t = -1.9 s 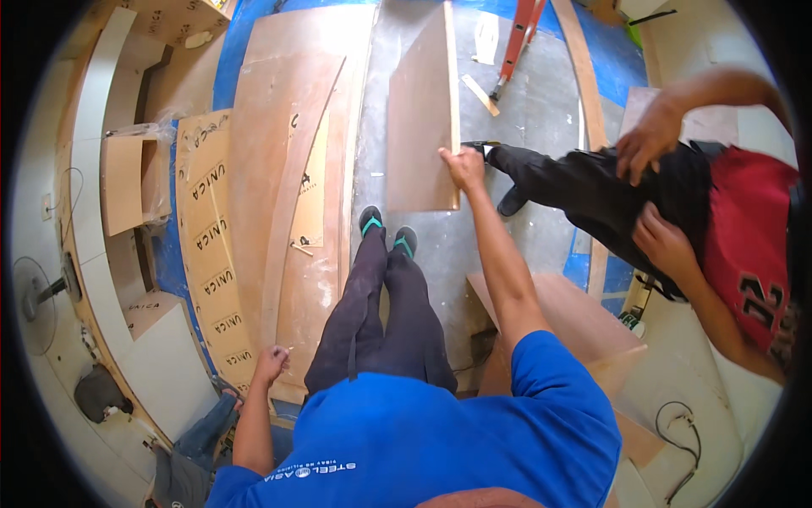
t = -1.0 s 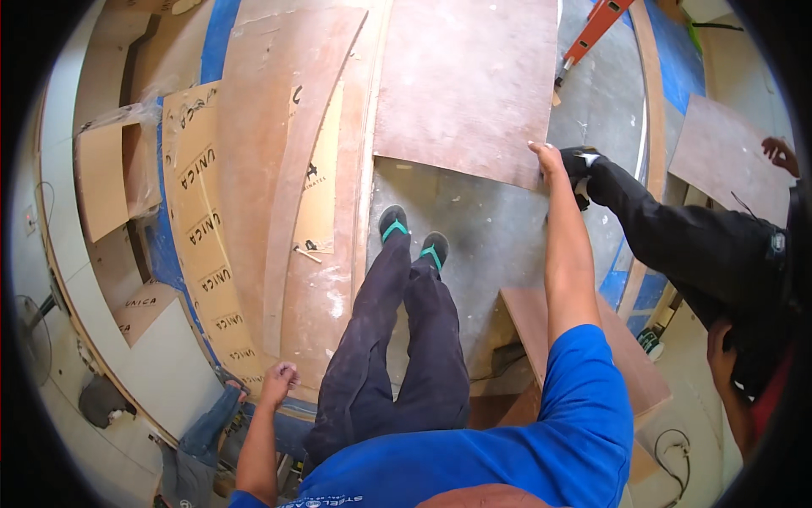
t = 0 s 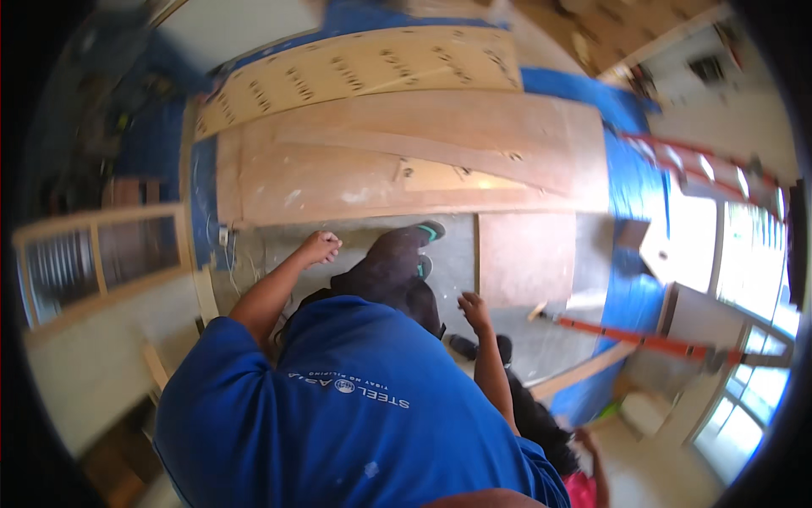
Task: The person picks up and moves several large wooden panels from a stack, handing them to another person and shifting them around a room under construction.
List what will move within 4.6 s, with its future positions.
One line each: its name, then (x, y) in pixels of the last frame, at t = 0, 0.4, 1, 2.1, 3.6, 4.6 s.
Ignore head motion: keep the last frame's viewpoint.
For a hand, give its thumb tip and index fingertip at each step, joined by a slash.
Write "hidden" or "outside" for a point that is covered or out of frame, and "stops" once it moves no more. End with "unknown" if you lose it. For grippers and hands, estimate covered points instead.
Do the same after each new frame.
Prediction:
large long plywood sheet: (393, 190) (393, 190) (393, 190) (393, 190) (393, 190) (241, 178)
thin plywood sheet: (406, 155) (406, 155) (406, 155) (406, 155) (406, 155) (230, 167)
left hand: (340, 243)/(338, 248) (299, 340)/(298, 329) (253, 330)/(250, 326) (175, 273)/(175, 273) (170, 127)/(171, 128) (229, 138)/(230, 134)
right hand: (460, 299)/(462, 296) (510, 281)/(511, 281) (289, 202)/(297, 194) (221, 200)/(228, 201) (162, 231)/(166, 232) (232, 217)/(236, 226)

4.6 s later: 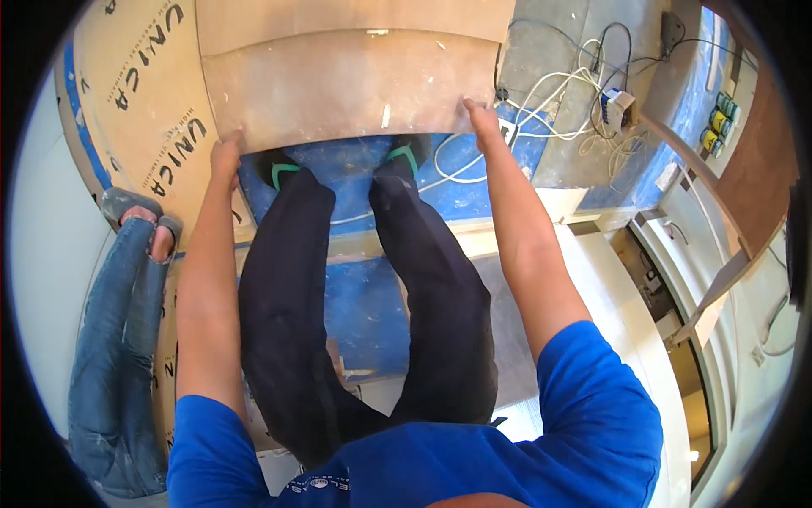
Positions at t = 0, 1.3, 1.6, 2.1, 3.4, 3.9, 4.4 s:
large long plywood sheet: (355, 70) outside hidden outside hidden hidden hidden
left hand: (239, 129)/(231, 139) (203, 177)/(211, 172) (223, 171)/(227, 174) (344, 198)/(365, 187) (487, 347)/(508, 345) (443, 428)/(469, 421) (441, 365)/(436, 364)
right hand: (461, 98)/(474, 98) (465, 191)/(436, 176) (519, 261)/(495, 231) (547, 331)/(541, 306) unknown

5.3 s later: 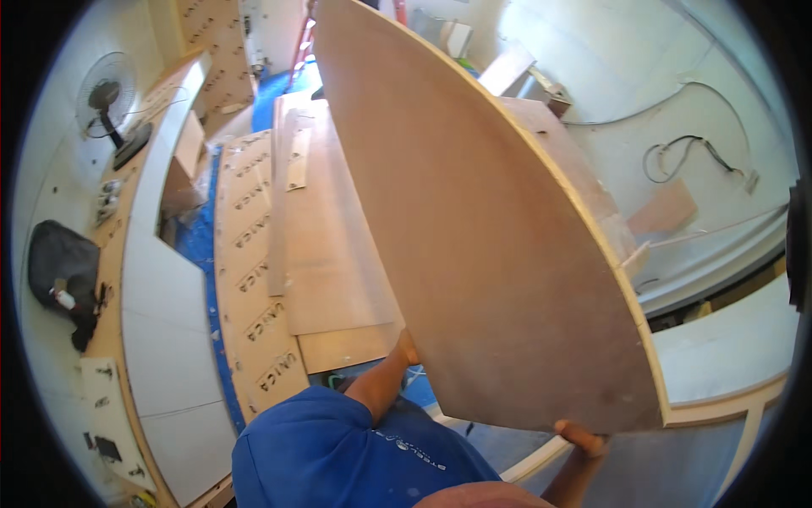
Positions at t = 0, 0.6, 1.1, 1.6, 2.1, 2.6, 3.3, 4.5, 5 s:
large long plywood sheet: (469, 229) (479, 282) (446, 306) (452, 299) (470, 244) (496, 238) (497, 202) (507, 212) (520, 210)
left hand: (432, 321)/(449, 318) (391, 347)/(412, 346) (355, 327)/(382, 334) (355, 298)/(368, 305) (389, 307)/(398, 310) (431, 298)/(441, 303) (466, 296)/(469, 295) (463, 287)/(466, 284) (485, 273)/(488, 266)
right hand: (559, 427)/(587, 394) (593, 395)/(603, 371) (567, 402)/(549, 375) (561, 393)/(550, 361) (548, 370)/(551, 356) (573, 330)/(573, 324) (580, 340)/(580, 333) (572, 353)/(572, 347) (590, 353)/(591, 346)

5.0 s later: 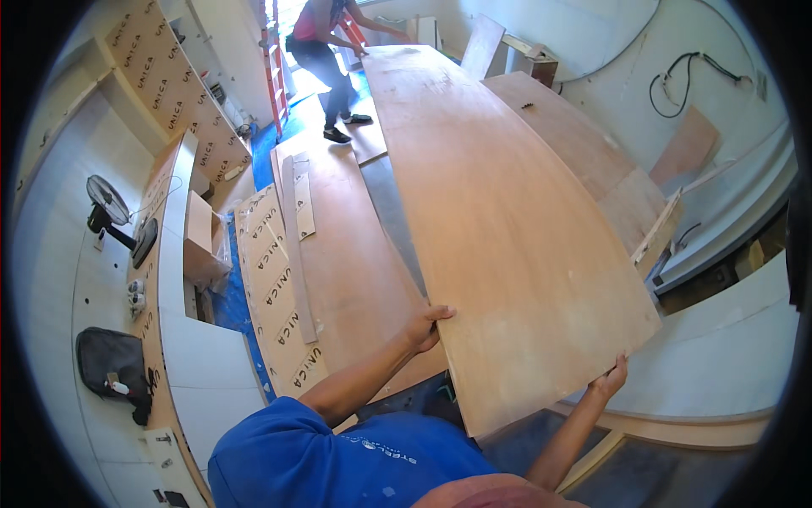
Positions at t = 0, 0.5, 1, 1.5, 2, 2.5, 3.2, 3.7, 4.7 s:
large long plywood sheet: (495, 216) (489, 204) (491, 230) (486, 208) (478, 213) (484, 231) (488, 230) (489, 226) (497, 258)
left hand: (455, 309)/(463, 295) (447, 307)/(457, 296) (407, 291)/(424, 288) (410, 301)/(421, 298) (412, 295)/(422, 297) (412, 299)/(421, 301) (411, 301)/(420, 303) (414, 300)/(423, 302) (403, 301)/(412, 303)
right hand: (621, 355)/(622, 343) (603, 359)/(601, 347) (578, 370)/(583, 358) (582, 364)/(583, 356) (580, 365)/(582, 358) (572, 369)/(576, 365) (567, 369)/(568, 366) (566, 372)/(569, 367) (541, 372)/(542, 368)

